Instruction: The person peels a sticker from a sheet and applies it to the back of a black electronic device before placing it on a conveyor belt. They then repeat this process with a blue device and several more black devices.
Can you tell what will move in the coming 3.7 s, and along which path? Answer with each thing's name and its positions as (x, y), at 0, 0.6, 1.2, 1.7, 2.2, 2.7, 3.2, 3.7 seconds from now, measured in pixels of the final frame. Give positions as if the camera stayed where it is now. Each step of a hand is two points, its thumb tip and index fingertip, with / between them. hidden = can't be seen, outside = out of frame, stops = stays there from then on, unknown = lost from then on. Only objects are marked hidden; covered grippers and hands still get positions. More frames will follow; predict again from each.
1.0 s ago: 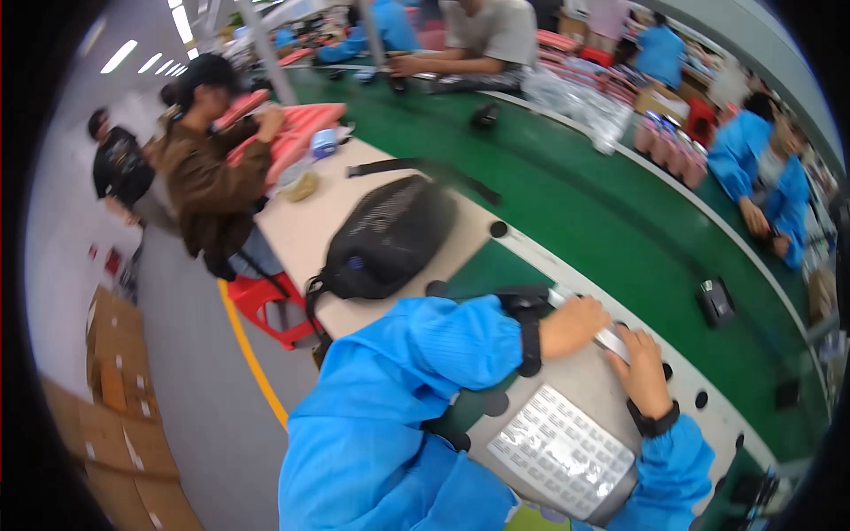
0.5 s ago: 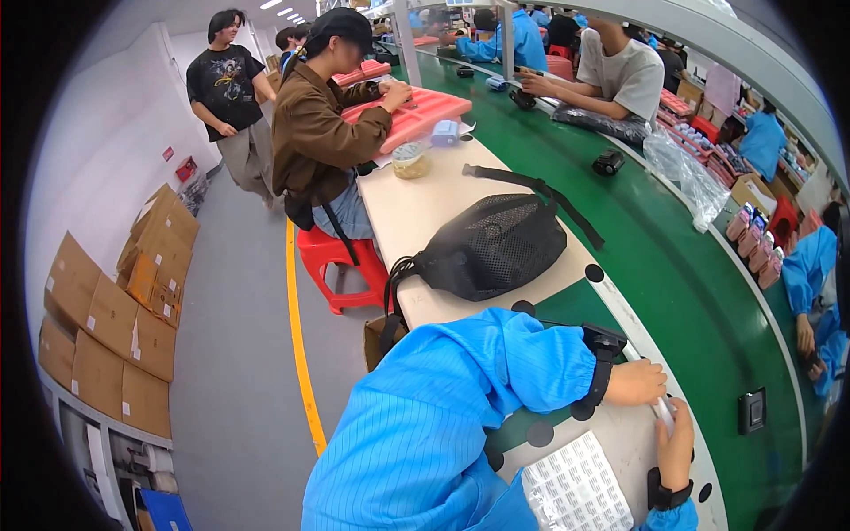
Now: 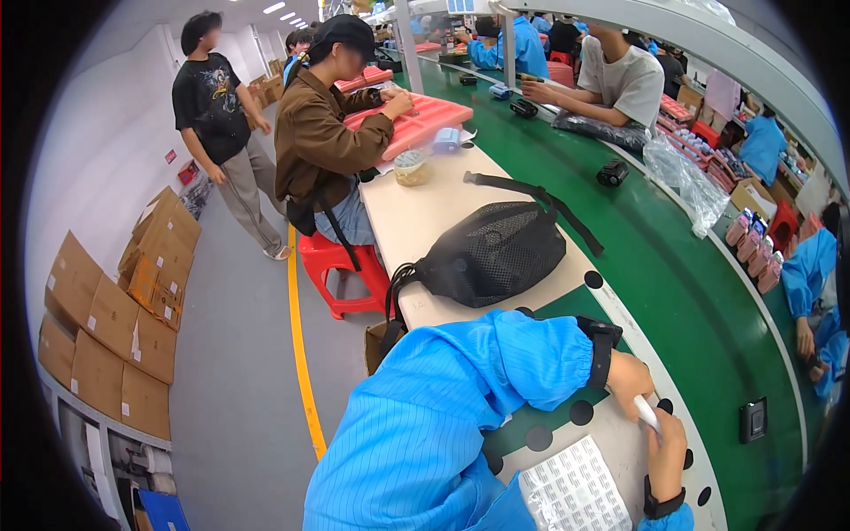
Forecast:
white sticker backing strip: (647, 412) (647, 426) (656, 419) (647, 408) (647, 411) (674, 396) (779, 358) (784, 363)
left hand: (628, 419)/(642, 397) (628, 432)/(628, 417) (632, 419)/(645, 398) (624, 407)/(634, 390) (623, 405)/(631, 393) (652, 388)/(654, 388) (756, 366)/(766, 355) (770, 364)/(772, 356)
right hand: (651, 433)/(658, 412) (640, 437)/(650, 422) (649, 430)/(657, 419) (643, 437)/(654, 423) (647, 432)/(657, 424) (680, 414)/(683, 409) (771, 375)/(771, 368) (779, 373)/(778, 369)

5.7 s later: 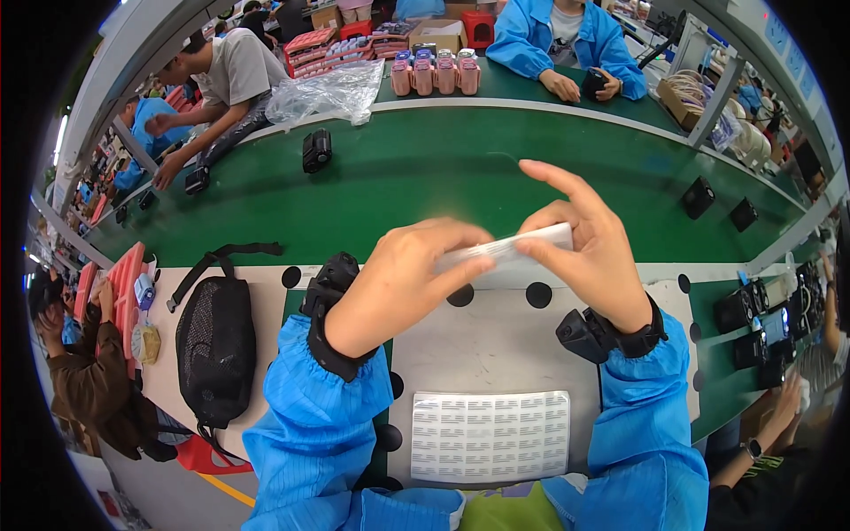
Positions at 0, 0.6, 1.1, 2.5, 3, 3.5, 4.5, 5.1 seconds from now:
white sticker backing strip: (505, 252) (486, 259) (538, 327) stops
black electronic device: (316, 150) (316, 150) (316, 150) (511, 267) (521, 256) (519, 256) (514, 256) (512, 254)
small transparent sticker: (503, 163) (545, 121) (592, 102) (614, 297) (560, 293) (554, 292) (548, 289) (546, 284)
left hand: (484, 255)/(474, 247) (456, 257)/(439, 257) (388, 169)/(346, 126) (481, 263)/(476, 201) (543, 322)/(496, 202) unknown
right hand: (525, 246)/(526, 164) (548, 224)/(563, 138) (597, 186)/(604, 118) (628, 305)/(638, 283) (577, 294)/(592, 290) (571, 294)/(586, 290) (567, 293)/(579, 291) (562, 284)/(576, 282)

